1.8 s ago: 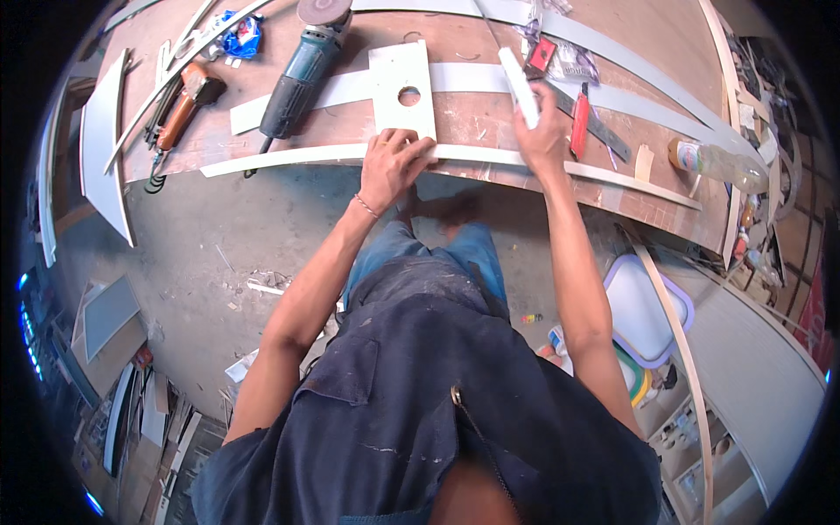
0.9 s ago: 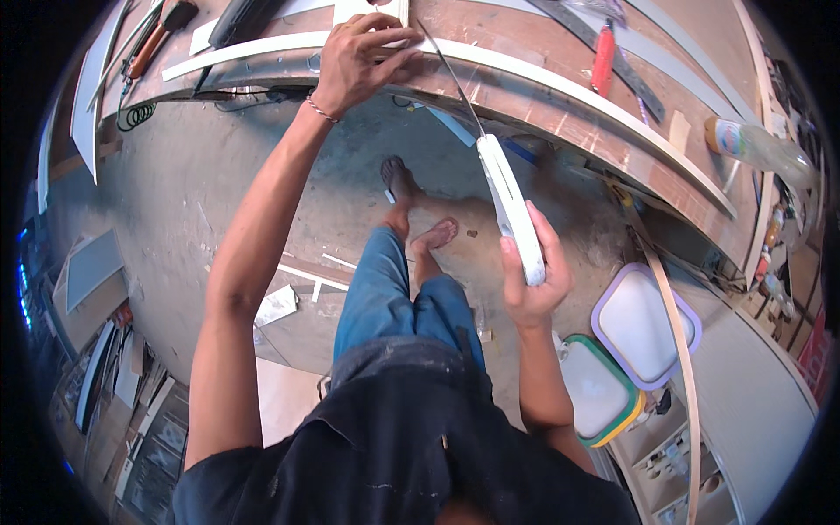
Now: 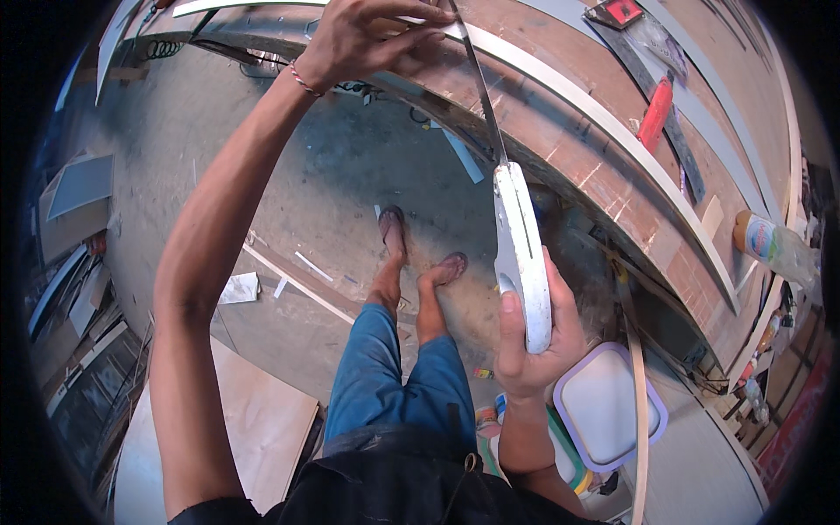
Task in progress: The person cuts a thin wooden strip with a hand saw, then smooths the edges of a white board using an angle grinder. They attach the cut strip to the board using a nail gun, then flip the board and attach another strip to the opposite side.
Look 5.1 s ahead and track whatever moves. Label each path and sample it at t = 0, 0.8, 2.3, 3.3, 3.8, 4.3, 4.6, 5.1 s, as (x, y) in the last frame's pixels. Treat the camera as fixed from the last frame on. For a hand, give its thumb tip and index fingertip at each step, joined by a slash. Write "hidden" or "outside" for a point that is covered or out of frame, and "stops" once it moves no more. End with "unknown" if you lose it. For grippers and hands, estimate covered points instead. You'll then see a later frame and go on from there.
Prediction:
hand saw with white handle: (512, 197) (511, 201) (500, 181) (505, 225) (507, 210) (499, 170) (502, 207) (496, 165)
right hand: (509, 300)/(539, 254) (508, 289)/(541, 249) (497, 266)/(528, 229) (503, 304)/(526, 273) (503, 284)/(536, 252) (495, 254)/(524, 219) (498, 279)/(530, 247) (495, 251)/(527, 216)

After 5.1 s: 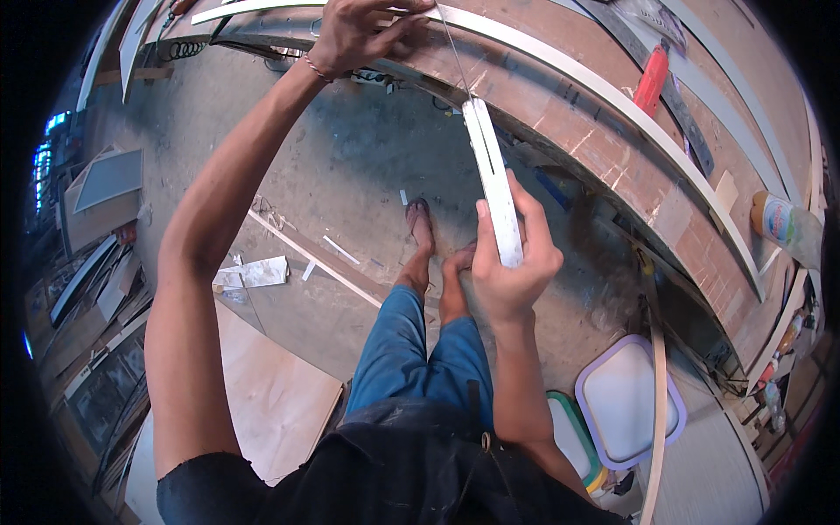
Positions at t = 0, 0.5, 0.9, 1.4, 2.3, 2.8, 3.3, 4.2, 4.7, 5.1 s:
hand saw with white handle: (483, 135) (491, 169) (493, 175) (499, 167) (522, 176) (501, 147) (506, 158) (516, 191) (508, 153) (513, 176)
left hand: (419, 16)/(426, 1) (416, 19)/(421, 4) (417, 17)/(419, 3) (420, 11)/outside (431, 6)/outside outside outside outside outside outside
right hand: (486, 217)/(515, 183) (488, 244)/(516, 213) (493, 245)/(519, 215) (500, 238)/(528, 207) (518, 252)/(543, 223) (501, 218)/(528, 186) (505, 230)/(528, 200) (513, 252)/(540, 224) (508, 228)/(535, 194) (509, 244)/(537, 214)

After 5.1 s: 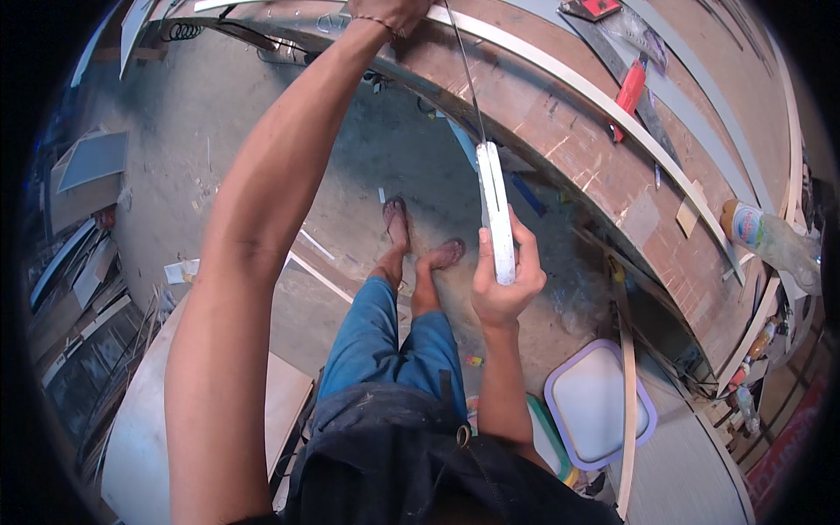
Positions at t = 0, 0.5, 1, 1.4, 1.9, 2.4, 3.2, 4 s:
hand saw with white handle: (491, 172) (479, 146) (486, 176) (490, 192) (480, 144) (497, 186) (494, 166) (496, 157)
right hand: (484, 234)/(511, 208) (474, 211)/(502, 182) (477, 241)/(504, 213) (482, 254)/(509, 228) (477, 215)/(502, 187) (492, 261)/(520, 231) (493, 251)/(523, 218) (500, 248)/(523, 219)

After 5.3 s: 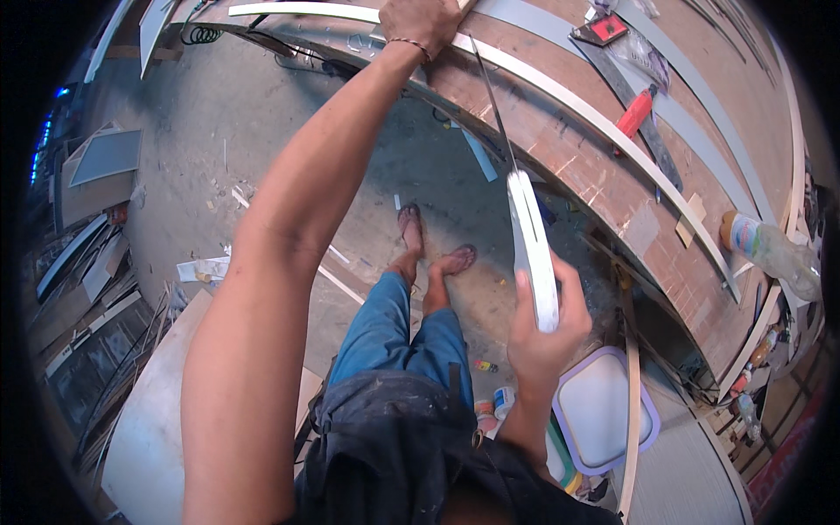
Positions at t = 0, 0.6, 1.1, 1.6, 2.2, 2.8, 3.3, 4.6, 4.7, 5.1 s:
hand saw with white handle: (524, 202) (527, 207) (518, 175) (526, 203) (532, 207) (519, 175) (526, 205) (531, 213) (520, 178) (516, 182)
right hand: (521, 265)/(544, 239) (522, 264)/(543, 237) (518, 256)/(539, 228) (522, 262)/(542, 236) (529, 262)/(548, 237) (520, 245)/(541, 221) (520, 259)/(541, 235) (529, 265)/(552, 238) (522, 246)/(543, 221) (517, 250)/(540, 222)

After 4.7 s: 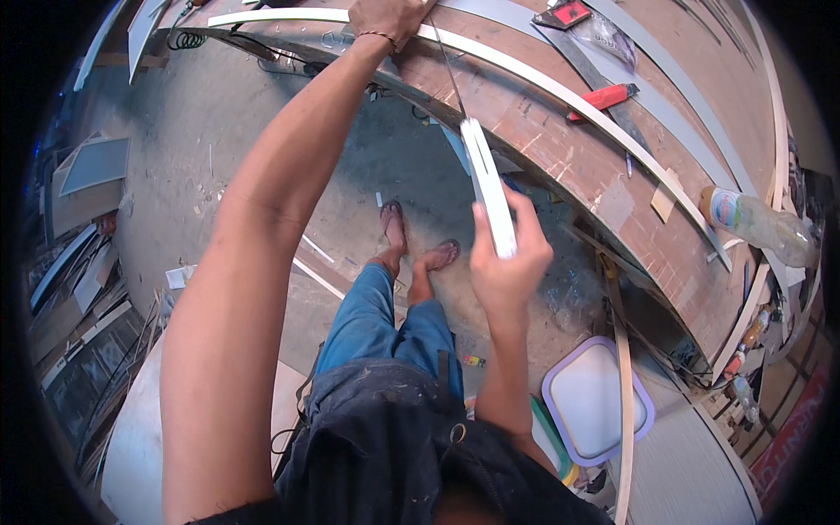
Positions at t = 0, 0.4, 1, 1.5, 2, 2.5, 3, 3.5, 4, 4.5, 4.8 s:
hand saw with white handle: (479, 151) (477, 156) (473, 142) (476, 159) (486, 170) (484, 158) (481, 149) (480, 140) (491, 165) (481, 146) (484, 145)
right hand: (485, 217)/(505, 190) (482, 221)/(503, 192) (476, 204)/(496, 179) (475, 222)/(499, 195) (487, 233)/(508, 204) (484, 213)/(503, 186) (489, 211)/(506, 187) (486, 198)/(502, 175) (496, 220)/(512, 196) (487, 210)/(507, 185) (483, 211)/(503, 186)

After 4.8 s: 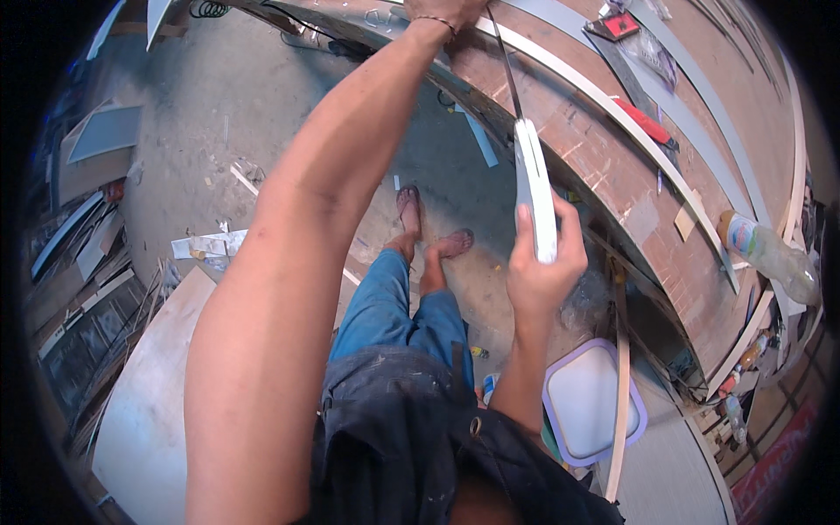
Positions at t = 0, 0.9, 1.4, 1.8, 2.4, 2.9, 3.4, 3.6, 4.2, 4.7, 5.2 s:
hand saw with white handle: (530, 150) (533, 171) (540, 171) (541, 156) (533, 139) (524, 153) (528, 157) (526, 151) (532, 174) (527, 153) (626, 179)
long thin white wooden strip: (521, 43) (515, 38) (519, 36) (518, 36) (516, 33) (512, 42) (519, 42) (517, 40) (518, 44) (518, 42) outside
right hand: (523, 216)/(546, 193) (527, 226)/(548, 204) (533, 229)/(551, 207) (539, 223)/(558, 199) (531, 204)/(552, 182) (523, 214)/(545, 189) (526, 220)/(547, 196) (527, 216)/(548, 194) (528, 232)/(551, 209) (524, 207)/(544, 185) (589, 234)/(630, 214)

